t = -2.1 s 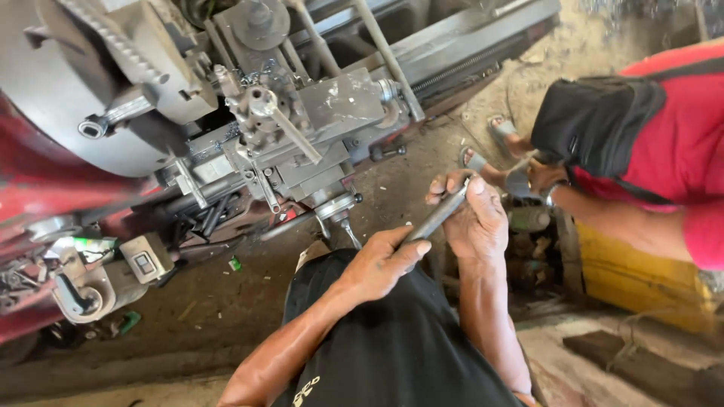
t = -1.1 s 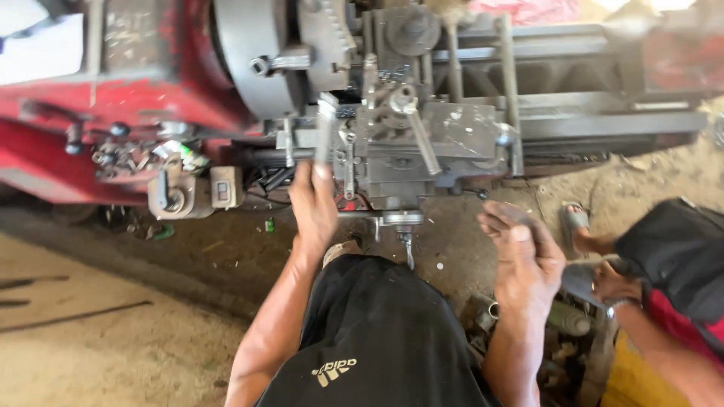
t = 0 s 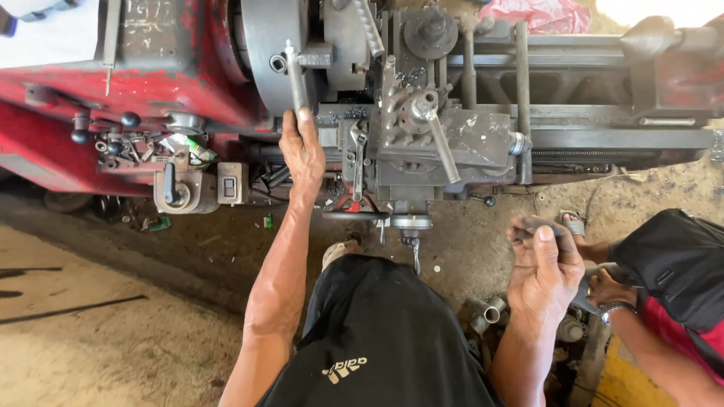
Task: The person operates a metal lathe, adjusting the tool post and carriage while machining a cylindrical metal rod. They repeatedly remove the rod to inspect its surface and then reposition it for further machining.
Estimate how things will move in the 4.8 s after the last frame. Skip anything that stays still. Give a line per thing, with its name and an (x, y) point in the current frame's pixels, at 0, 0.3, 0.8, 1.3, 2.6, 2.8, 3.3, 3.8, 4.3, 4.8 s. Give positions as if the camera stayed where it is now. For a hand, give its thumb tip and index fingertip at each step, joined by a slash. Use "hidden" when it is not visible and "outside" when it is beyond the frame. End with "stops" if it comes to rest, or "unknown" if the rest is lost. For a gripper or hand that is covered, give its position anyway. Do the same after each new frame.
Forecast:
short cylindrical steel rod with machined tip: (297, 84) (294, 88) (293, 87) (326, 119) (516, 289) stops
left hand: (301, 112)/(309, 128) (299, 117)/(308, 130) (298, 114)/(308, 130) (326, 149)/(337, 170) (478, 296)/(470, 316) (479, 294)/(468, 313) (490, 291)/(472, 313) (488, 292)/(471, 313) (490, 294)/(471, 315) (494, 295)/(472, 315)
right hand: (546, 233)/(538, 227) (549, 236)/(540, 230) (546, 234)/(538, 231) (543, 232)/(524, 224) (577, 281)/(532, 280) (573, 279)/(529, 280) (573, 276)/(531, 278) (575, 273)/(536, 281) (575, 276)/(537, 284) (572, 278)/(535, 285)

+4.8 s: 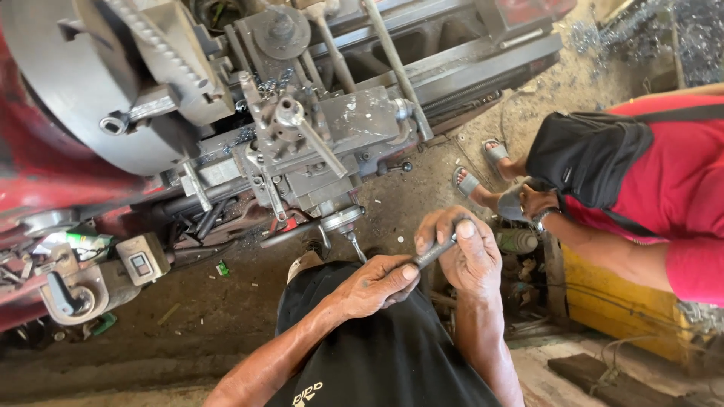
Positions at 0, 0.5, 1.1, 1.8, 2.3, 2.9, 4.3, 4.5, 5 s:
short cylindrical steel rod with machined tip: (430, 254) (415, 254) (411, 247) (472, 240) (475, 251) (467, 289) (453, 272) (421, 268) (119, 175)
left hand: (417, 264)/(407, 290) (406, 263)/(395, 290) (393, 265)/(390, 286) (397, 239)/(394, 262) (419, 233)/(409, 265) (448, 323)/(414, 300) (453, 289)/(419, 285) (396, 257)/(411, 287) (129, 198)/(130, 203)
right hand: (467, 226)/(442, 243) (455, 225)/(433, 243) (446, 221)/(424, 240) (581, 231)/(545, 245) (593, 237)/(552, 258) (563, 280)/(521, 297) (525, 271)/(494, 286) (424, 331)/(438, 324) (302, 371)/(297, 341)

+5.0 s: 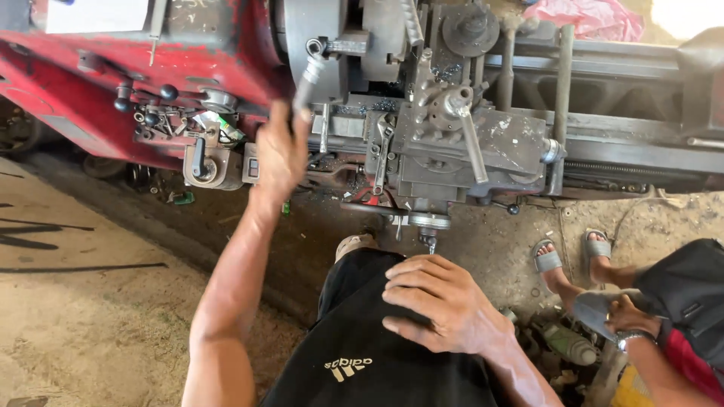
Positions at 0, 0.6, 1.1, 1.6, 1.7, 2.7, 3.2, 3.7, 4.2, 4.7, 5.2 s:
short cylindrical steel rod with machined tip: (304, 93) (249, 68) (271, 63) (274, 62) (269, 67) (409, 187) (444, 220) (449, 220) (448, 230) (440, 231) (440, 234)
left hand: (302, 114)/(297, 118) (253, 80)/(248, 89) (267, 75)/(262, 77) (267, 75)/(262, 92) (267, 77)/(264, 90) (399, 198)/(392, 175) (436, 232)/(426, 201) (443, 228)/(436, 202) (435, 239)/(419, 227) (426, 240)/(408, 232) (424, 242)/(408, 234)
right hand: (380, 326)/(385, 300) (380, 288)/(389, 276) (378, 275)/(385, 264) (376, 276)/(383, 265) (377, 276)/(384, 266) (460, 213)/(457, 210) (492, 238)/(490, 228) (508, 232)/(499, 258) (491, 255)/(497, 228) (482, 254)/(492, 228) (487, 249)/(486, 244)

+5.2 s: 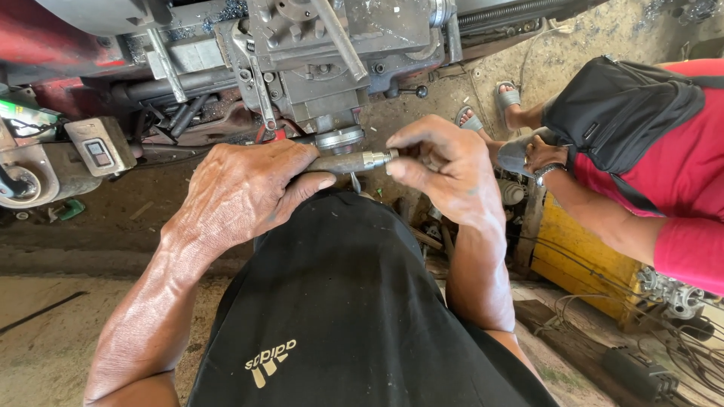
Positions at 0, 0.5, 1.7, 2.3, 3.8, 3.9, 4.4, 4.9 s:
short cylindrical steel rod with machined tip: (337, 163) (337, 161) (377, 170) (407, 179) (370, 149) (371, 148) (372, 181) (316, 163)
left hand: (323, 180)/(303, 175) (329, 175)/(306, 166) (351, 119)/(375, 101) (423, 197)/(402, 160) (373, 134)/(362, 132) (370, 122)/(357, 124) (340, 128)/(348, 105) (258, 169)/(261, 115)
right hand: (394, 163)/(393, 156) (400, 156)/(388, 136) (390, 169)/(360, 170) (395, 150)/(402, 158) (363, 176)/(381, 165) (358, 169)/(388, 161) (368, 163)/(378, 164) (314, 174)/(331, 167)

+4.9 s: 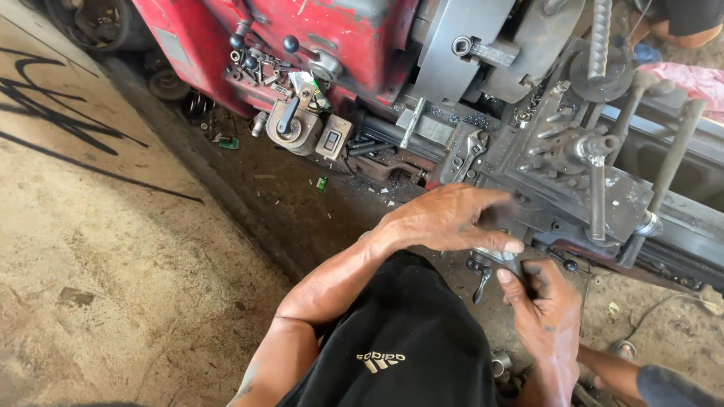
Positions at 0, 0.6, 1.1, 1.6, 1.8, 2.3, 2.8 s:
short cylindrical steel rod with machined tip: (509, 263) (506, 282) (533, 313) (559, 342) (567, 350) (582, 358) (607, 342)
left hand: (514, 249)/(523, 216) (491, 267)/(495, 249) (520, 296)/(522, 286) (560, 322)/(541, 308) (576, 327)/(538, 315) (586, 344)/(595, 341) (654, 339)/(668, 335)
right hand: (504, 270)/(515, 274) (490, 285)/(506, 280) (514, 318)/(530, 315) (542, 344)/(557, 342) (549, 351)/(561, 349) (574, 364)/(556, 360) (591, 366)/(561, 343)

